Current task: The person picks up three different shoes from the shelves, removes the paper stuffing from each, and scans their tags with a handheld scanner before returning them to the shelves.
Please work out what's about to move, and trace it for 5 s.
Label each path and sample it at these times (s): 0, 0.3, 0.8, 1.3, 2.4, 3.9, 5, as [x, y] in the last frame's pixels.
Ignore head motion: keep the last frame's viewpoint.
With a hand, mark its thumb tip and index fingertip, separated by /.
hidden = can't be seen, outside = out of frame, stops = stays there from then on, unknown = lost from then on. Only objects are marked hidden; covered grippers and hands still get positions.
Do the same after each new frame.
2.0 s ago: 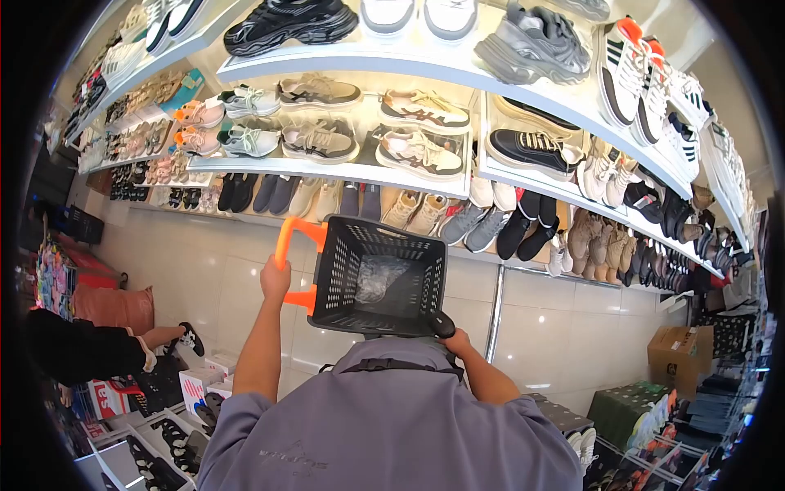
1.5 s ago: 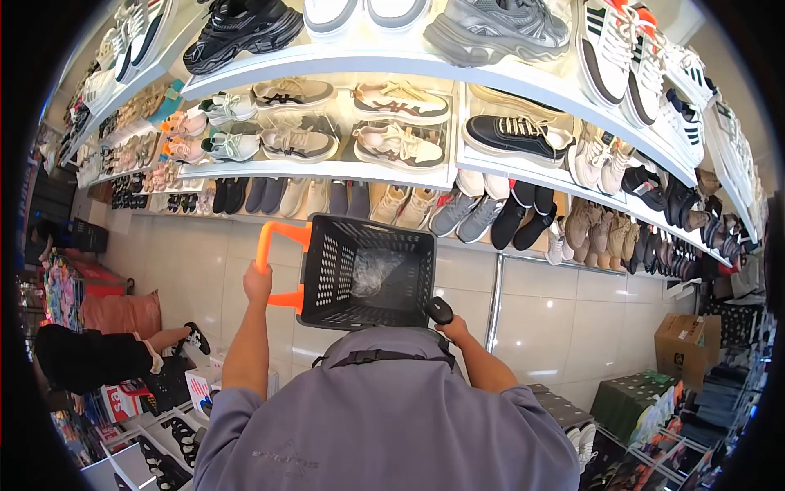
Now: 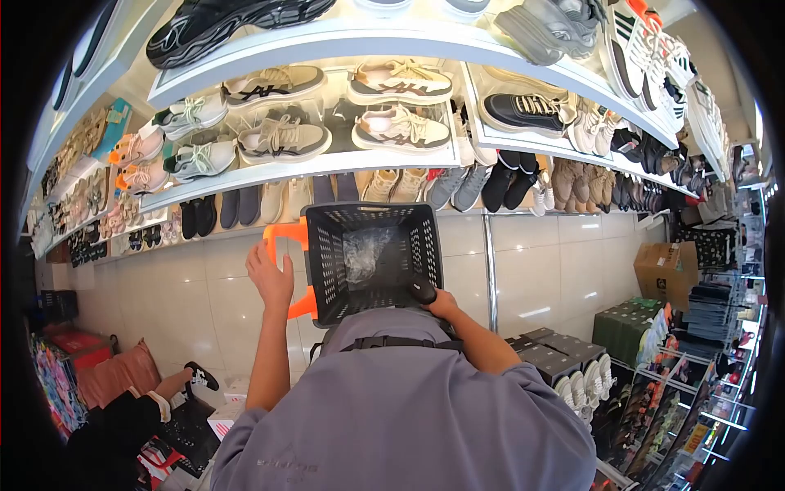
black handheld barcode scanner: [421, 291] [428, 285] [424, 251] [446, 256] [449, 239] [518, 304] [499, 294]
cream sneaker with brown stripes and olive heel: [401, 129] [401, 129] [404, 129] [390, 192] [419, 307] [540, 349] [530, 340]
left hand: [286, 257]/[268, 242] [337, 222]/[331, 212] [381, 129]/[387, 148] [361, 196]/[362, 203] [418, 314]/[414, 283] [522, 372]/[540, 342] [509, 366]/[526, 332]
right hand: [422, 306]/[427, 291] [428, 301]/[433, 288] [424, 268]/[430, 255] [437, 269]/[443, 267] [439, 264]/[433, 250] [516, 343]/[511, 317] [503, 324]/[491, 307]

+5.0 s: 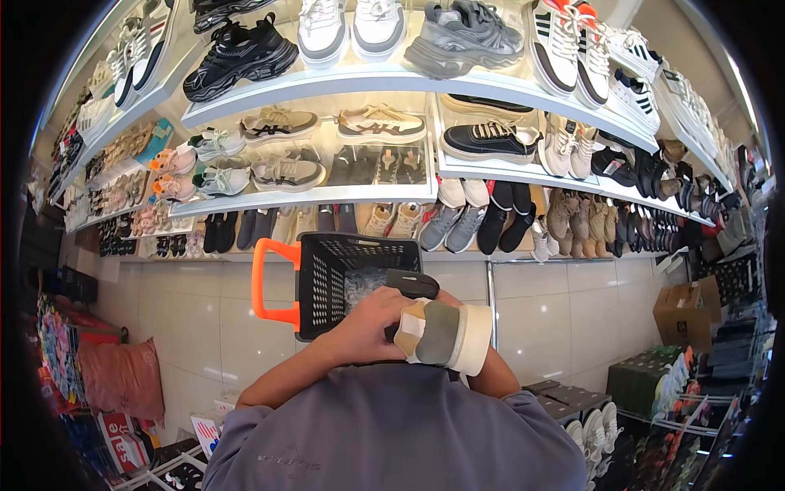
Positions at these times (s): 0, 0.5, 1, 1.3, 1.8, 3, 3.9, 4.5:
black handheld barcode scanner: [412, 285] [417, 279] [432, 263] [429, 282] [434, 289] hidden [401, 284] [392, 286]
cream sneaker with brown stripes and olive heel: [444, 335] [450, 333] [459, 335] [470, 359] [461, 359] [494, 368] [498, 338] [494, 331]
white shoe stuffing: hidden hidden hidden hidden [401, 341] [444, 317] [492, 376] [487, 360]
left hand: [411, 355]/[423, 315] [416, 351]/[429, 311] [428, 353]/[444, 311] [432, 378]/[442, 345] [372, 365]/[379, 329] [455, 349]/[457, 291] [483, 388]/[497, 366] [472, 369]/[497, 366]
right hand: [414, 314]/[406, 299] [421, 309]/[408, 289] [425, 294]/[416, 282] [435, 314]/[429, 299] [435, 311]/[429, 301] [411, 305]/[400, 296] [408, 311]/[395, 303] [399, 312]/[386, 299]

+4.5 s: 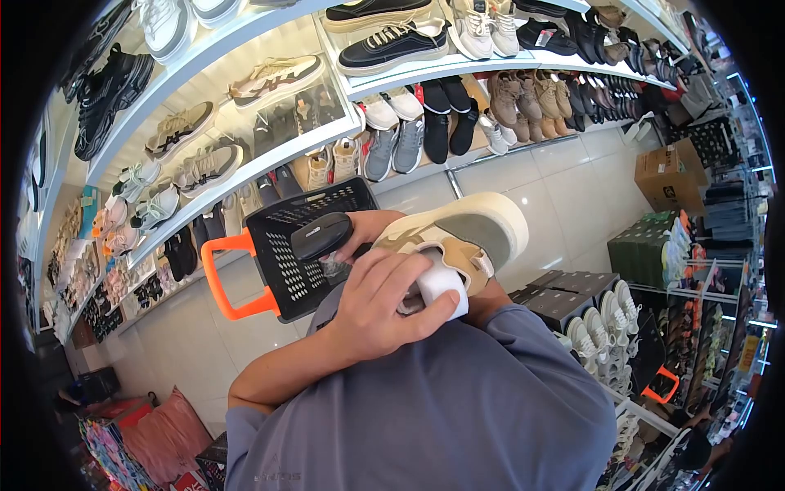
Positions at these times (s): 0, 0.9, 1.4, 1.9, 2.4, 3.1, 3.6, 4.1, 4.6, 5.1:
black shopping basket with orange handle: [298, 252] [298, 252] [298, 252] [298, 252] [298, 252] [298, 252] [306, 244] [315, 247] [343, 233] [392, 224]
black handheld barcode scanner: [321, 236] [314, 260] [303, 250] [389, 219] [406, 270] [401, 267] [402, 263] [407, 267] [408, 267] [425, 269]
cream sneaker with brown stripes and olive heel: [456, 243] [459, 217] [405, 251] [258, 186] [283, 134] [294, 123] stops
white shoe stuffing: [442, 287] hidden hidden [218, 196] hidden hidden hidden hidden hidden hidden
left hand: [431, 302]/[453, 294] [441, 234]/[428, 193] [380, 268]/[400, 174] [230, 192]/[231, 184] [253, 140]/[264, 145] [272, 143]/[283, 146] [219, 269]/[200, 261] [227, 283]/[230, 293] [265, 266]/[267, 275] [325, 251]/[322, 256]
right hand: [339, 261]/[322, 252] [333, 215]/[319, 208] [333, 205]/[321, 200] [387, 236]/[395, 236] [403, 289]/[413, 288] [400, 285]/[409, 284] [401, 280]/[410, 279] [407, 283]/[415, 282] [408, 282]/[418, 278] [424, 286]/[432, 281]

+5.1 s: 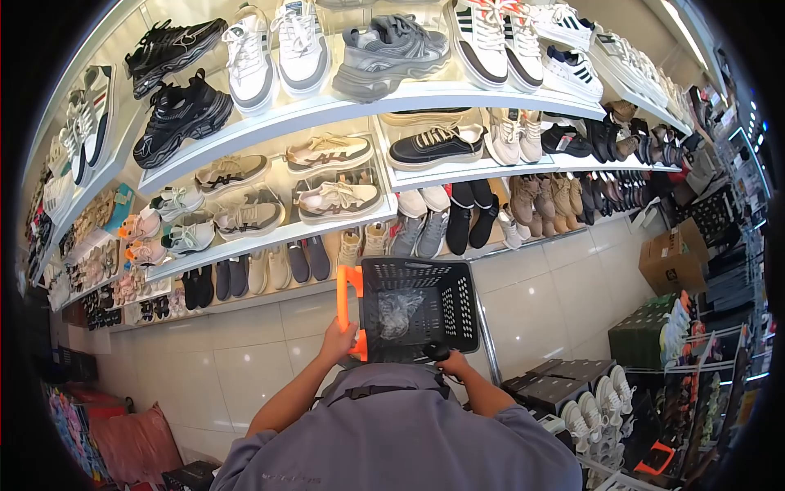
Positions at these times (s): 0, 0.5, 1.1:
black shopping basket with orange handle: [415, 308] [420, 311] [364, 320]
black handheld barcode scanner: [437, 351] [390, 304] [337, 373]
left hand: [355, 323]/[350, 327] [362, 323]/[358, 323] [314, 338]/[314, 310]
right hand: [434, 366]/[442, 362] [381, 323]/[386, 321] [335, 391]/[340, 367]

